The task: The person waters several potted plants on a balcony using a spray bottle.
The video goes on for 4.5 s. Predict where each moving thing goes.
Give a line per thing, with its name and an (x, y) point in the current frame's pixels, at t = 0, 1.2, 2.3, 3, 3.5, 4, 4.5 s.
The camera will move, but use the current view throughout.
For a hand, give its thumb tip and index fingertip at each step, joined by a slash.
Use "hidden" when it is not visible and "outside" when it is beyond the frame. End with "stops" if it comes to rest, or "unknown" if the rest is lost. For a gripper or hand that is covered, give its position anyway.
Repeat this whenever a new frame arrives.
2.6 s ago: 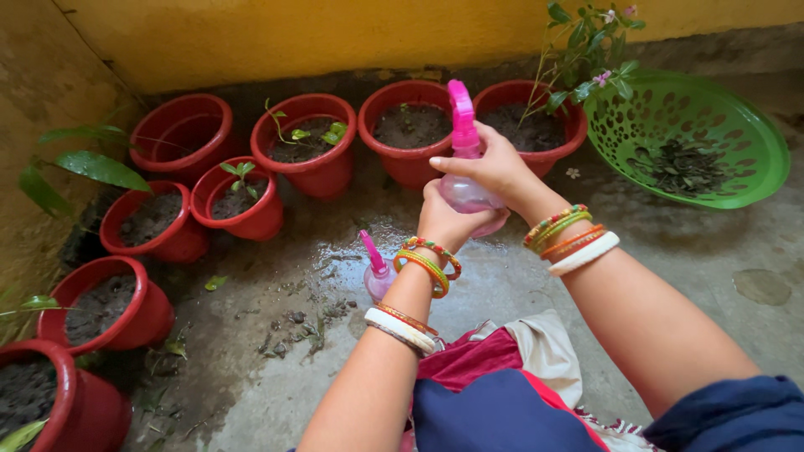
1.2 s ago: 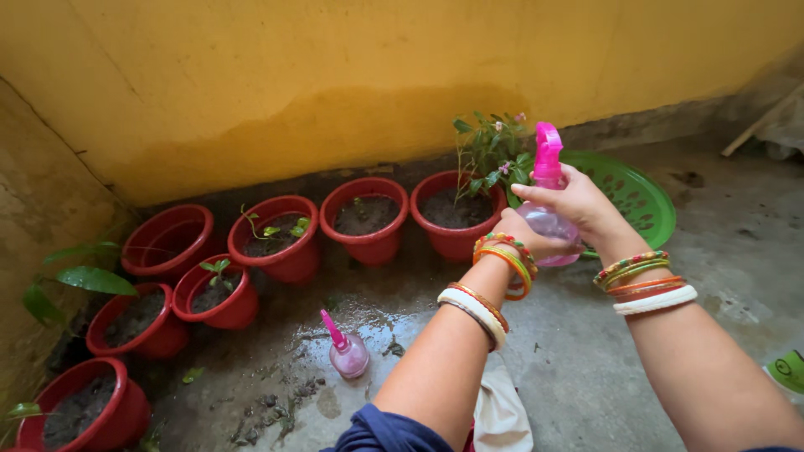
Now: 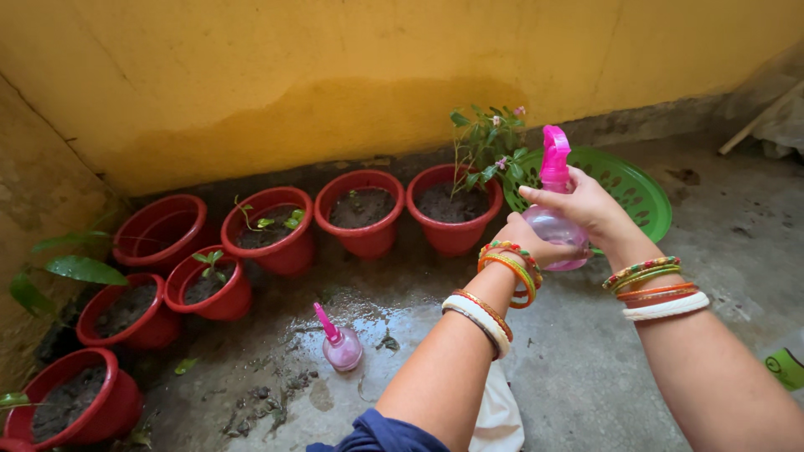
pink trigger spray bottle: (555, 203) (553, 204) (529, 193) (504, 196) (417, 208) (372, 233) (371, 239)
left hand: (586, 259)/(550, 219) (583, 262)/(536, 221) (536, 269)/(507, 201) (509, 260)/(493, 205) (428, 272)/(407, 216) (400, 279)/(356, 242) (399, 283)/(360, 253)
right hand: (526, 192)/(539, 180) (524, 194)/(536, 179) (507, 181)/(514, 170) (482, 183)/(490, 174) (398, 198)/(409, 186) (350, 227)/(362, 216) (348, 234)/(359, 227)

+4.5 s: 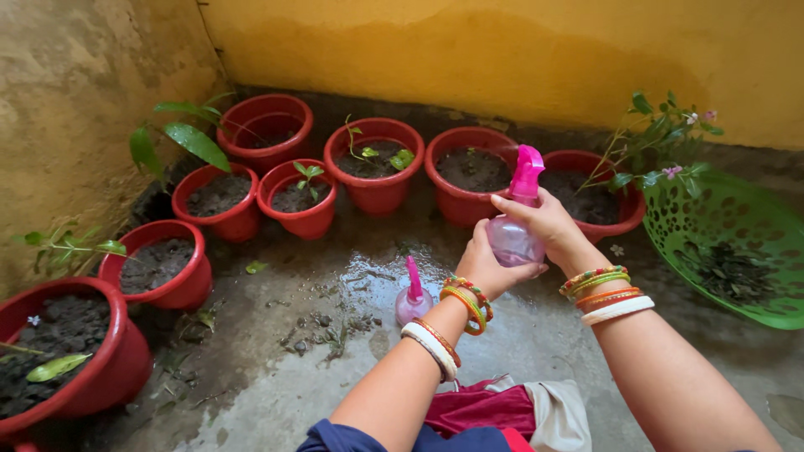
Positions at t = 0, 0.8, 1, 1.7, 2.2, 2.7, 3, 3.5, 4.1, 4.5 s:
pink trigger spray bottle: (520, 211) (522, 213) (523, 213) (479, 197) (426, 185) (410, 188) (393, 187) (334, 191) (318, 199) (303, 188)
left hand: (544, 269)/(498, 223) (547, 274)/(500, 228) (547, 276)/(499, 229) (512, 256)/(453, 213) (465, 234)/(402, 203) (449, 236)/(391, 207) (432, 236)/(375, 208) (376, 237)/(315, 216) (366, 242)/(306, 229) (353, 236)/(290, 215)
right hand: (498, 198)/(504, 194) (501, 200)/(508, 196) (501, 201)/(509, 197) (454, 192)/(465, 178) (399, 181)/(406, 175) (384, 185)/(398, 177) (366, 183)/(381, 176) (302, 184)/(316, 182) (286, 195)/(302, 191) (271, 188)/(286, 179)

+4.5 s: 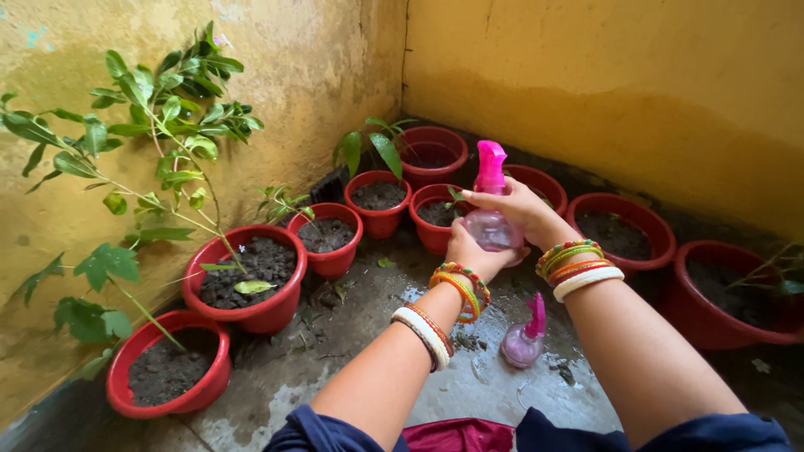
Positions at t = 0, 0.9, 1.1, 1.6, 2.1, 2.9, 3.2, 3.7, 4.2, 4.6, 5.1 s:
pink trigger spray bottle: (491, 202) (430, 178) (427, 175) (416, 183) (409, 181) (418, 198) stops
left hand: (527, 252)/(466, 222) (465, 228)/(408, 203) (456, 225)/(404, 197) (444, 235)/(397, 200) (437, 223)/(399, 195) (440, 236)/(397, 200) (441, 240)/(407, 204) (438, 241)/(413, 209) stops
right hand: (468, 195)/(477, 191) (405, 172)/(416, 169) (400, 171)/(413, 165) (390, 179)/(404, 166) (386, 180)/(400, 170) (393, 193)/(405, 182) (394, 201)/(406, 188) stops

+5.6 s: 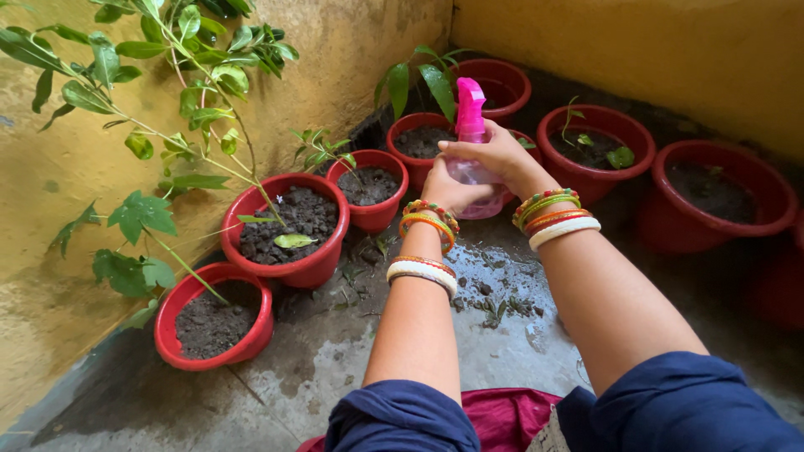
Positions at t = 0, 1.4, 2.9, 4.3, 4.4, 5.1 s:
left hand: (494, 190)/(459, 154) (428, 141)/(453, 150) (434, 151)/(455, 167) (433, 141)/(444, 135) (431, 139)/(443, 135) (468, 130)/(471, 128)
right hand: (445, 147)/(456, 138) (430, 146)/(450, 92) (438, 161)/(453, 132) stops

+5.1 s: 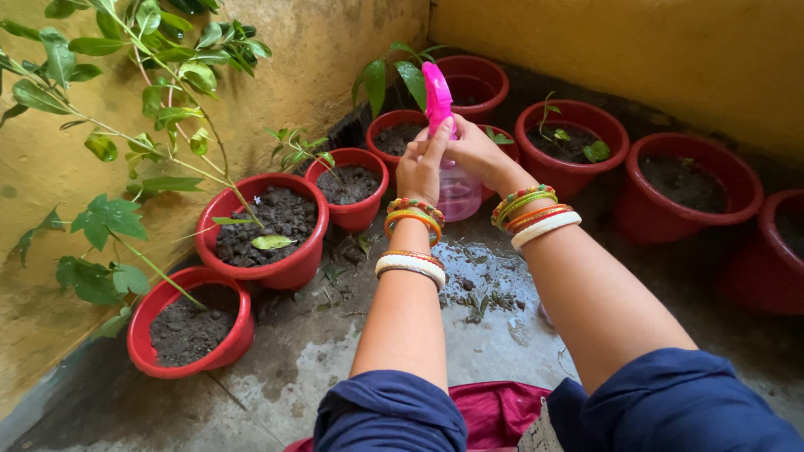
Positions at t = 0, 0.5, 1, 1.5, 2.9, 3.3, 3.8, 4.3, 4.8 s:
pink trigger spray bottle: (447, 144) (450, 149) (449, 156) (449, 157) (451, 155) (452, 157) (457, 162) stops
left hand: (444, 124)/(447, 122) (445, 127)/(445, 138) (445, 132)/(443, 152) (444, 131)/(440, 153) (450, 130)/(445, 149) stops
right hand: (429, 140)/(430, 128) (428, 144)/(430, 136) (424, 150)/(427, 145) (421, 152)/(424, 147) (426, 150)/(428, 142) (431, 150)/(435, 143) (431, 154)/(435, 148) (432, 154)/(435, 149) (429, 155)/(430, 154)

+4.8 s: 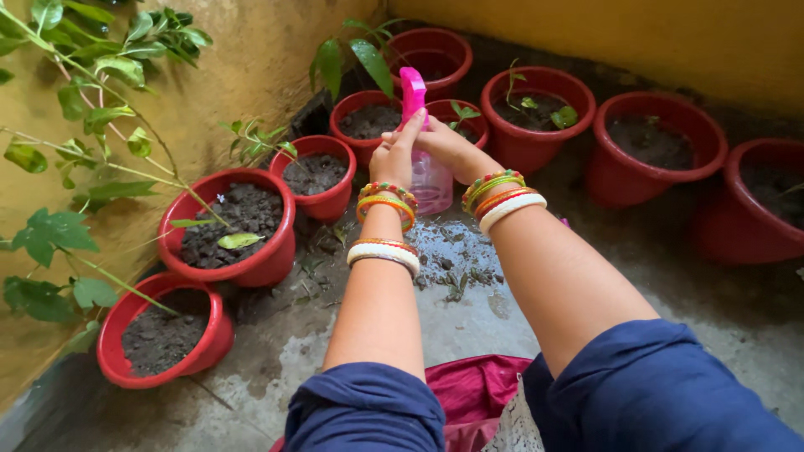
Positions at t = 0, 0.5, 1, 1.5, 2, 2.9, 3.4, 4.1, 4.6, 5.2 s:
left hand: (417, 115)/(417, 130) (420, 115)/(417, 139) (417, 115)/(415, 130) (416, 116)/(414, 124) (416, 116)/(412, 126) (417, 116)/(414, 132) (415, 114)/(410, 129) (412, 114)/(410, 130) (412, 115)/(409, 128) (406, 119)/(404, 139)

